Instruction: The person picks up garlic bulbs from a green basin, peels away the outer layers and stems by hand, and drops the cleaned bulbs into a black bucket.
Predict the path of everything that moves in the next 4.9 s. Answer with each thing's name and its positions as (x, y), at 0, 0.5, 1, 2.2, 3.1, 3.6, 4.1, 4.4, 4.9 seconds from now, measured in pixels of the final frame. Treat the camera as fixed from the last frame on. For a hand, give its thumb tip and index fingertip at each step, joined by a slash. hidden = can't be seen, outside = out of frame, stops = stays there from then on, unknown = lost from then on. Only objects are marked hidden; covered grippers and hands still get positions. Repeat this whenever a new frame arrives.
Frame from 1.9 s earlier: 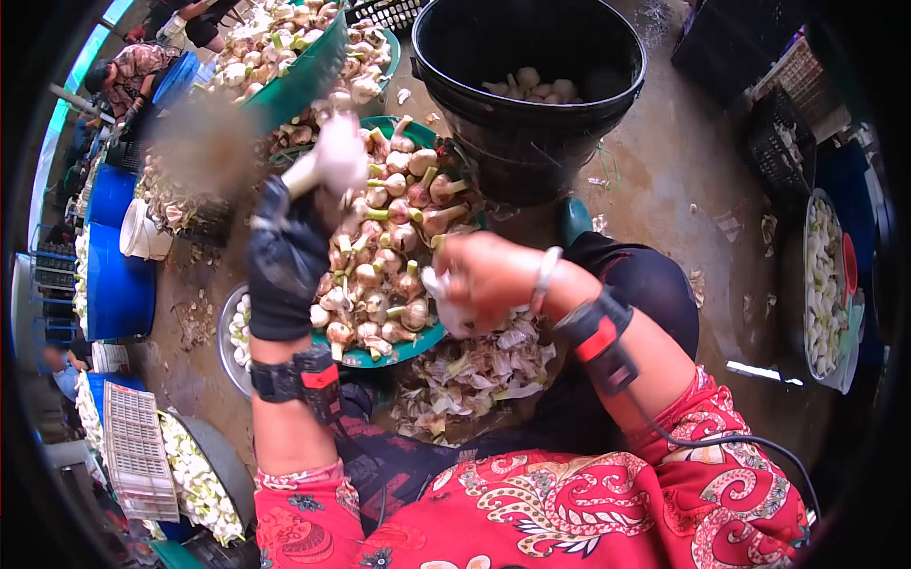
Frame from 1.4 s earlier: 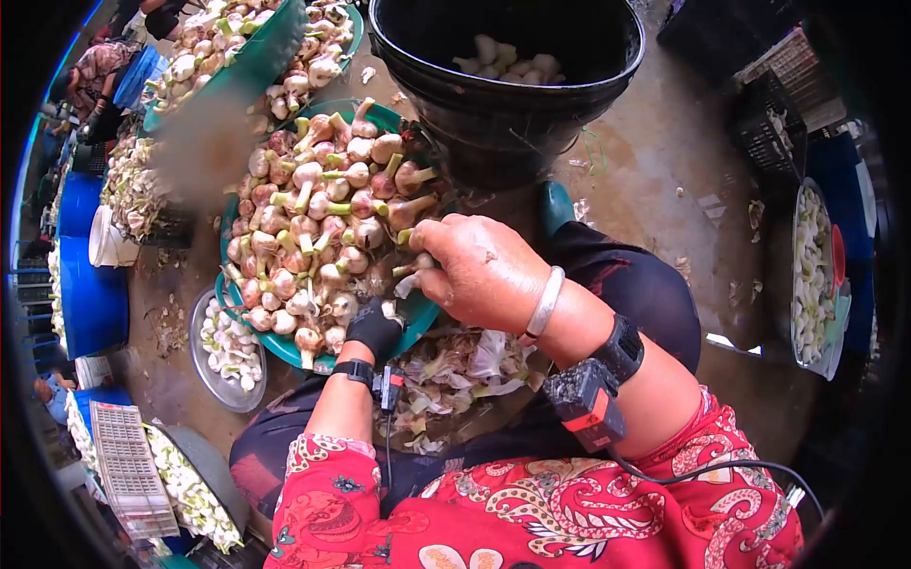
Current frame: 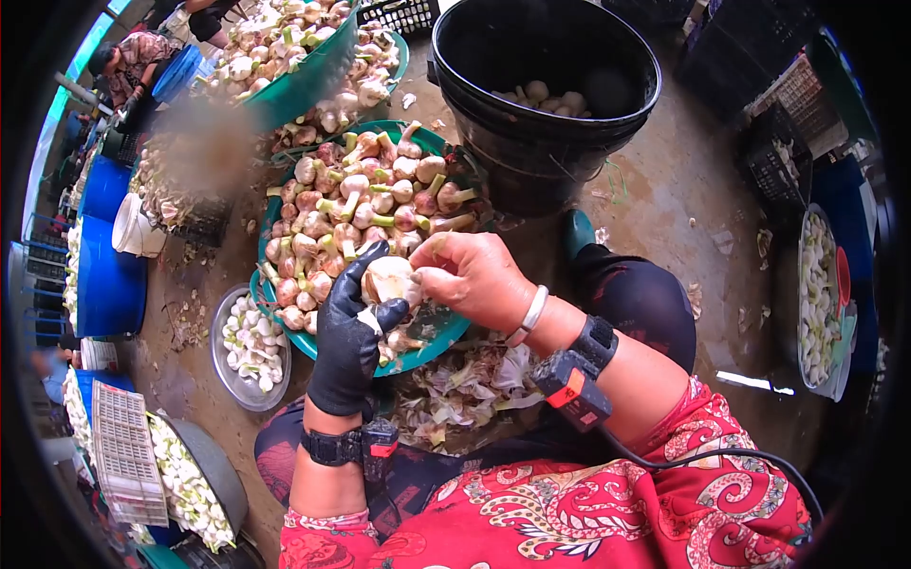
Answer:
garlic bulb: (390, 282) (386, 292) (387, 291) (409, 307) (401, 282) (394, 287) (420, 263) (373, 273) (583, 57)
left hand: (403, 306)/(383, 250) (390, 322)/(375, 250) (363, 310)/(379, 252) (436, 336)/(413, 265) (399, 304)/(395, 251) (408, 305)/(416, 281) (417, 308)/(395, 240) (339, 297)/(353, 280) (440, 292)/(435, 268)
right hand: (428, 269)/(424, 272) (462, 242)/(464, 241) (414, 287)/(409, 274) (433, 296)/(423, 287) (425, 285)/(420, 297) (419, 278)/(411, 287) (433, 248)/(425, 258) (533, 172)/(513, 172) (483, 283)/(489, 283)

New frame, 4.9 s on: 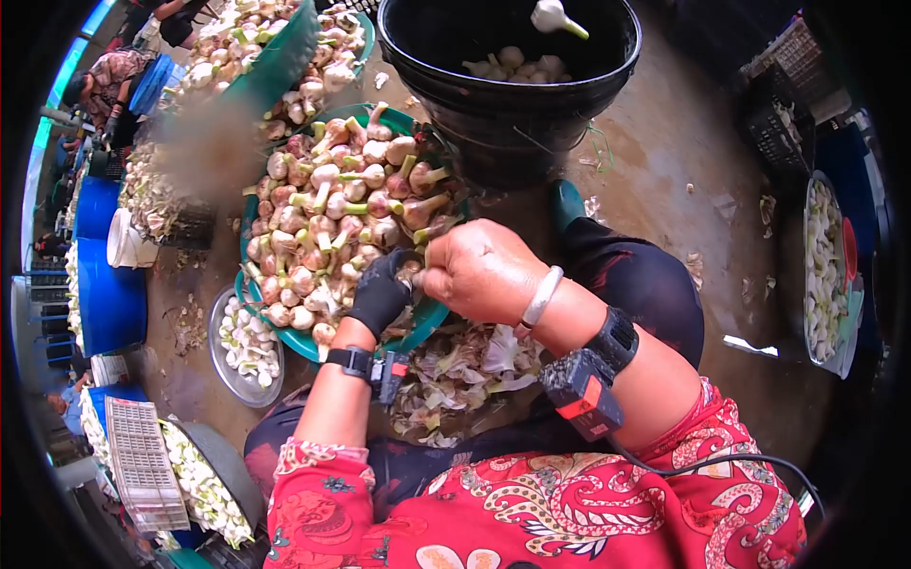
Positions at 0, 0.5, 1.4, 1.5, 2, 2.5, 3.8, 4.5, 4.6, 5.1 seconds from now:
garlic bulb: (408, 270) (389, 259) (337, 282) (341, 284) (342, 290) (359, 304) (365, 315) (381, 303) (377, 299) (411, 311)
left hand: (414, 280)/(409, 255) (387, 290)/(391, 276) (355, 303)/(331, 247) (361, 305)/(333, 251) (362, 312)/(333, 256) (367, 344)/(351, 268) (380, 366)/(352, 269) (413, 332)/(366, 264) (393, 329)/(363, 260) (370, 321)/(398, 268)
right hand: (437, 280)/(446, 278) (403, 291)/(373, 208) (371, 271)/(367, 269) (373, 276)/(373, 274) (372, 276)/(371, 270) (389, 254)/(394, 257) (383, 288)/(376, 284) (393, 253)/(399, 259) (391, 247)/(398, 253) (420, 209)/(429, 212)

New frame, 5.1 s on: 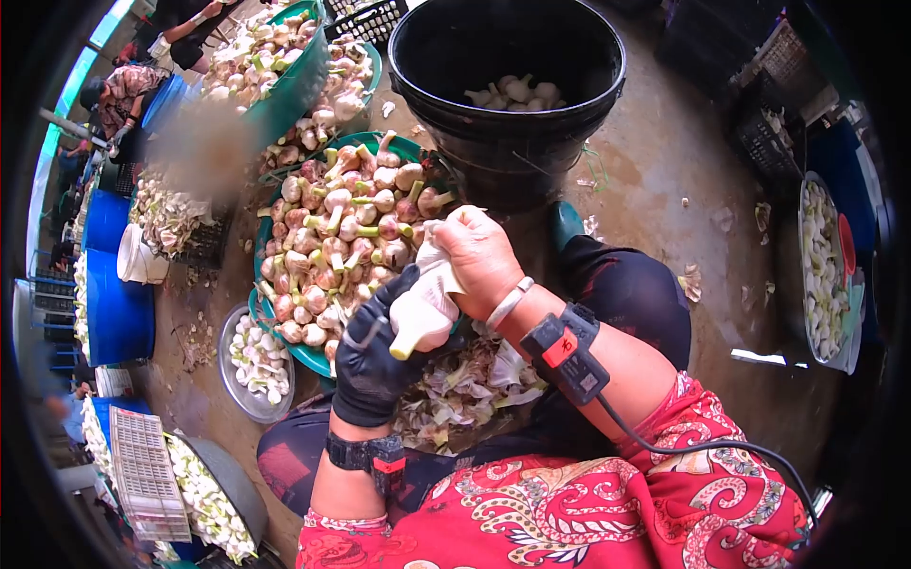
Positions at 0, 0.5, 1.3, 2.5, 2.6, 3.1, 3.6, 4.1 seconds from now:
garlic bulb: (423, 314) (479, 50) hidden hidden hidden hidden hidden hidden
garlic bulb: hidden hidden hidden hidden hidden (439, 259) (368, 271) (331, 281)
left hand: (388, 319)/(411, 276) (410, 185)/(421, 155) (444, 332)/(442, 319) (507, 332)/(507, 302) (498, 305)/(497, 269) (433, 281)/(437, 263) (355, 317)/(342, 255) (344, 306)/(328, 260)
right hand: (430, 225)/(438, 228) (481, 288)/(477, 289) (453, 225)/(447, 219) (487, 213)/(479, 205) (494, 210)/(481, 201) (470, 203)/(467, 198) (383, 272)/(370, 234) (360, 268)/(359, 260)

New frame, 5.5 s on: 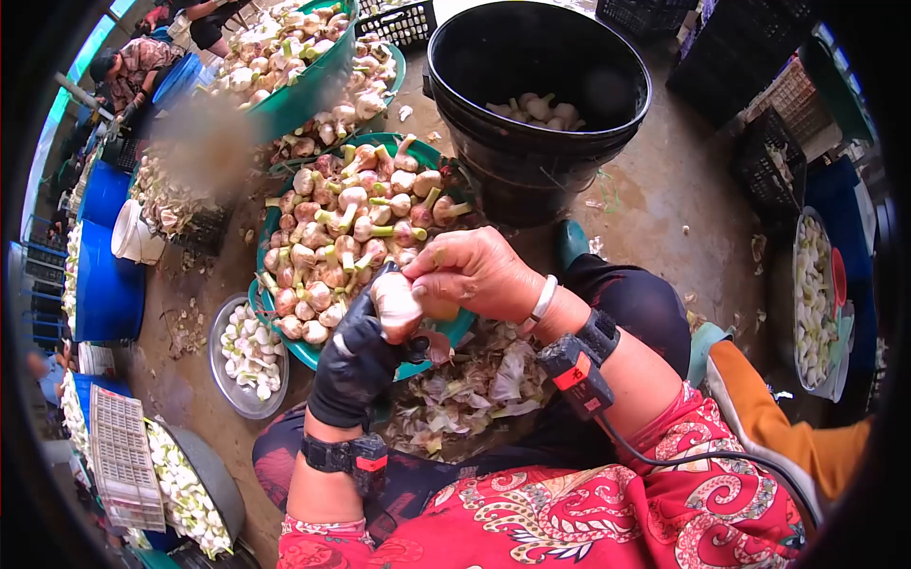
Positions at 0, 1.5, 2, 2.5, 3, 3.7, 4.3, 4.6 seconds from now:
garlic bulb: (396, 303) (407, 299) (412, 293) (451, 278) (473, 242) (507, 39) hidden hidden
left hand: (408, 330)/(401, 278) (428, 331)/(421, 279) (402, 316)/(412, 286) (425, 321)/(443, 292) (456, 316)/(465, 297) (423, 161)/(442, 136) (454, 255)/(459, 231) (453, 263)/(458, 238)
right hand: (420, 290)/(410, 271) (419, 276)/(430, 279) (428, 249)/(427, 252) (482, 202)/(482, 209) (477, 202)/(470, 193) (512, 303)/(512, 295) (511, 179)/(520, 188) (491, 192)/(492, 200)

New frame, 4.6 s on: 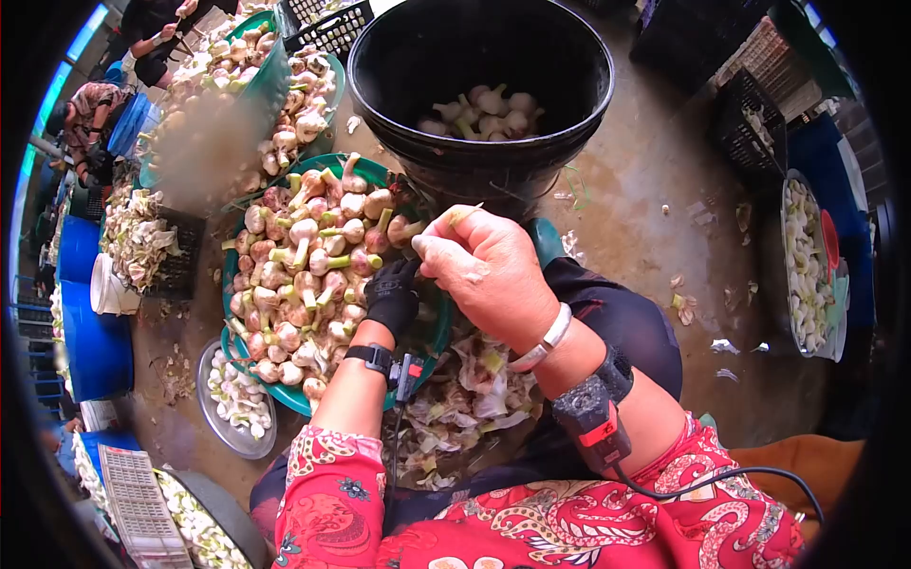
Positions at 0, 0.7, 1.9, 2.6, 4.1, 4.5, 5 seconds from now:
garlic bulb: hidden (352, 322) (351, 356) (349, 356) (353, 398) (349, 375) (350, 419)
left hand: (416, 286)/(418, 259) (311, 323)/(341, 325) (331, 366)/(331, 352) (307, 368)/(318, 370) (322, 408)/(322, 384) (334, 404)/(322, 379) (290, 367)/(292, 358)
right hand: (421, 242)/(425, 249) (348, 360)/(338, 274) (344, 321)/(326, 351) (384, 281)/(317, 332) (391, 397)/(329, 357) (358, 383)/(339, 358) (357, 446)/(342, 407)

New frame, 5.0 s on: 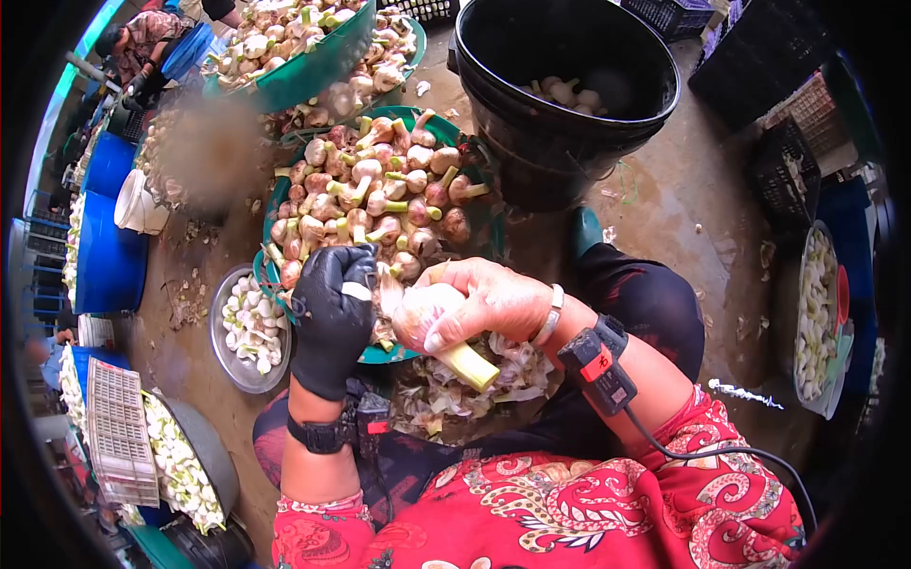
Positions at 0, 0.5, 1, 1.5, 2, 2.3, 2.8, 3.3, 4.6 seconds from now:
garlic bulb: (428, 316) (424, 254) (416, 259) (426, 272) (502, 48) hidden hidden hidden hidden
garlic bulb: (454, 225) (454, 225) (454, 225) (454, 225) (454, 225) (454, 225) (429, 224) (420, 251) (442, 243)
left hand: (362, 267)/(364, 260) (410, 287)/(420, 242) (440, 286)/(419, 242) (414, 301)/(418, 230) (409, 113)/(428, 82) (434, 253)/(426, 222) (437, 242)/(422, 209) (380, 260)/(387, 238) (387, 277)/(399, 258)
right hand: (428, 345)/(412, 311) (436, 274)/(419, 233) (447, 263)/(443, 253) (506, 203)/(505, 214) (526, 288)/(523, 288) (526, 248)/(514, 234) (451, 224)/(459, 202) (404, 276)/(415, 210) (427, 270)/(437, 217)

